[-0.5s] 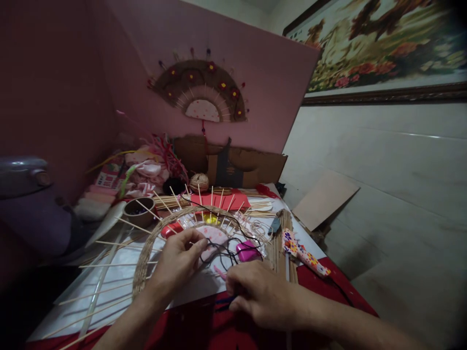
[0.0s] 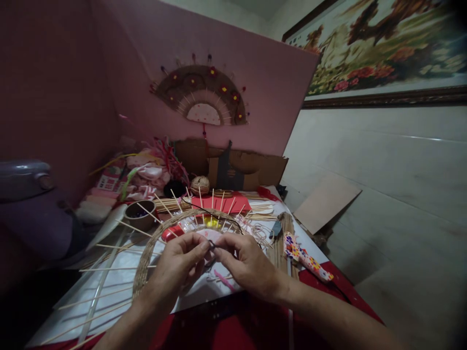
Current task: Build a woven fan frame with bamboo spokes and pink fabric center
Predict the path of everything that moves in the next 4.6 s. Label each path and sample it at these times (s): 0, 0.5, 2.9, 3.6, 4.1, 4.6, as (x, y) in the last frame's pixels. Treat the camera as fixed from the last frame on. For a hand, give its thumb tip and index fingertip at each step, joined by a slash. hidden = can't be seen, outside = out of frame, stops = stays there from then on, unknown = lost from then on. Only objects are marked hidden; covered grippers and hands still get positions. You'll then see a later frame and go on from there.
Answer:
woven fan frame with bamboo spokes and pink fabric center: (182, 230) (182, 230) (134, 244) (157, 269) hidden hidden
black cord: (212, 245) (213, 246) (241, 239) (212, 235) (211, 243) (214, 237)
left hand: (212, 241)/(206, 249) (214, 237)/(206, 247) (101, 241)/(110, 225) (122, 292)/(135, 279) unknown
right hand: (215, 251)/(214, 256) (216, 250)/(219, 257) (244, 187)/(244, 191) (224, 243)/(216, 245) (222, 253)/(213, 251) (228, 248)/(219, 243)

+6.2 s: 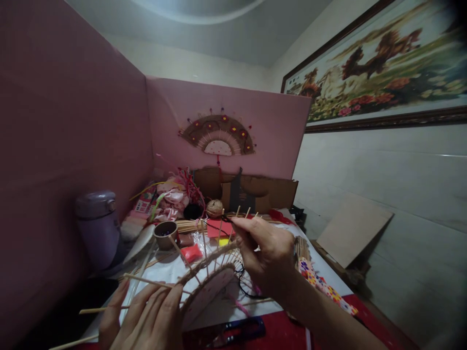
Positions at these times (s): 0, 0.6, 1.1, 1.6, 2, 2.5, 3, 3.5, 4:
black cord: (242, 276) (244, 275) (245, 281) (209, 223) (209, 225) (205, 227) (209, 264) (263, 276) (261, 277)
right hand: (238, 230)/(230, 225) (235, 220)/(229, 216) (233, 230)/(227, 225) (226, 233)/(217, 227) (221, 236)/(214, 230) (220, 241)/(212, 233) (222, 281)/(215, 285) (210, 282)/(210, 299) (206, 274)/(205, 290)

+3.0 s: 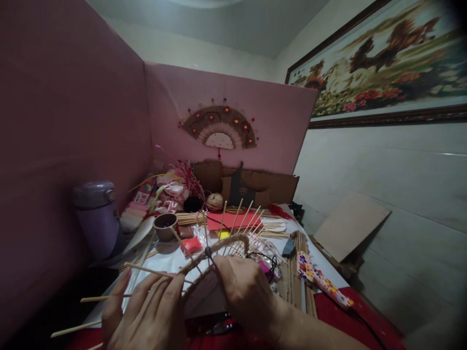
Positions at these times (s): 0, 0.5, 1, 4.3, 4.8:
black cord: (209, 256) (263, 268) (261, 269) (265, 262) (269, 262)
right hand: (222, 272)/(215, 276) (210, 273)/(210, 289) (206, 266)/(204, 281) (209, 251)/(208, 257) (219, 247)/(218, 256)

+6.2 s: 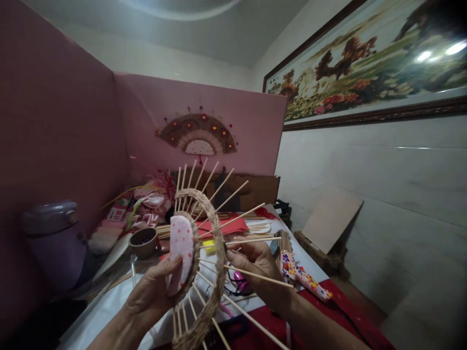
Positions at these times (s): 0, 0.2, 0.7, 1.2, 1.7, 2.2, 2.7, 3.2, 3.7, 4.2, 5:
woven fan frame with bamboo spokes and pink fabric center: (200, 259) (203, 249) (202, 256) (200, 260) (199, 259) (196, 257) (197, 258) (198, 258) (197, 258) (197, 257) (192, 252)
black cord: (235, 278) (237, 275) (232, 270) (232, 269) (231, 268) (229, 265) (229, 266) (230, 266) (230, 267) (231, 267) (230, 262)
left hand: (186, 258)/(188, 249) (189, 250)/(190, 242) (188, 258)/(186, 250) (188, 259)/(186, 249) (185, 259)/(184, 251) (184, 256)/(183, 249) (186, 256)/(184, 250) (186, 258)/(184, 250) (186, 257)/(184, 247) (185, 257)/(183, 250) (177, 253)/(178, 245)
right hand: (226, 253)/(220, 259) (230, 250)/(222, 258) (227, 249)/(222, 254) (231, 250)/(226, 255) (233, 254)/(229, 256) (233, 256)/(227, 256) (233, 256)/(224, 245) (233, 262)/(224, 248) (234, 260)/(226, 247) (234, 258)/(227, 250) (237, 251)/(234, 256)

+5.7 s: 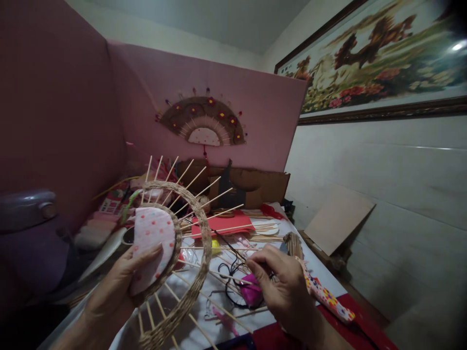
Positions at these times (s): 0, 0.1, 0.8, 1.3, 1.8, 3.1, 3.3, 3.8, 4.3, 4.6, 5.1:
black cord: (235, 267) (234, 270) (222, 251) (225, 277) (224, 272) (225, 277) (226, 276) (227, 283) (225, 280) (226, 276) (223, 280)
left hand: (166, 250)/(164, 239) (168, 251)/(166, 239) (173, 253)/(169, 240) (161, 250)/(160, 235) (159, 252)/(162, 240) (164, 251)/(163, 240) (165, 251)/(165, 240) (166, 251)/(162, 234) (166, 251)/(161, 234) (170, 261)/(169, 244) (160, 253)/(159, 233)
right hand: (251, 264)/(249, 270) (245, 276)/(241, 281) (198, 297)/(195, 301) (235, 284)/(240, 305) (221, 288)/(227, 309) (235, 307)/(224, 291) (246, 307)/(231, 293) (243, 296)/(249, 311) (204, 325)/(194, 311) (207, 318)/(194, 291) (226, 321)/(217, 301)

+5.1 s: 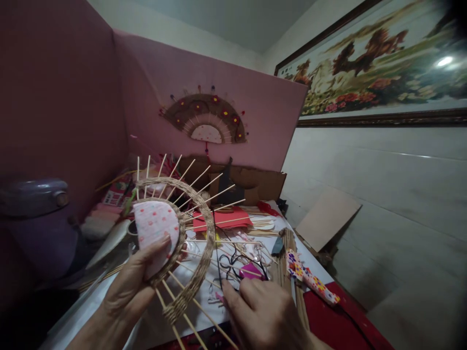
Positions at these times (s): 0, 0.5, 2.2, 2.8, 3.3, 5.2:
woven fan frame with bamboo spokes and pink fabric center: (186, 239) (181, 239) (201, 243) (198, 241) hidden (201, 242)
black cord: (229, 265) (232, 271) (242, 261) (246, 284) (252, 276) (253, 278)
left hand: (169, 242)/(166, 224) (161, 239)/(162, 222) (183, 249)/(192, 240) (181, 247)/(186, 237) unknown
right hand: (233, 299)/(224, 283) (251, 308)/(234, 310) (251, 228)/(244, 222) (293, 227)/(275, 226) (245, 228)/(242, 231) (248, 228)/(244, 228)

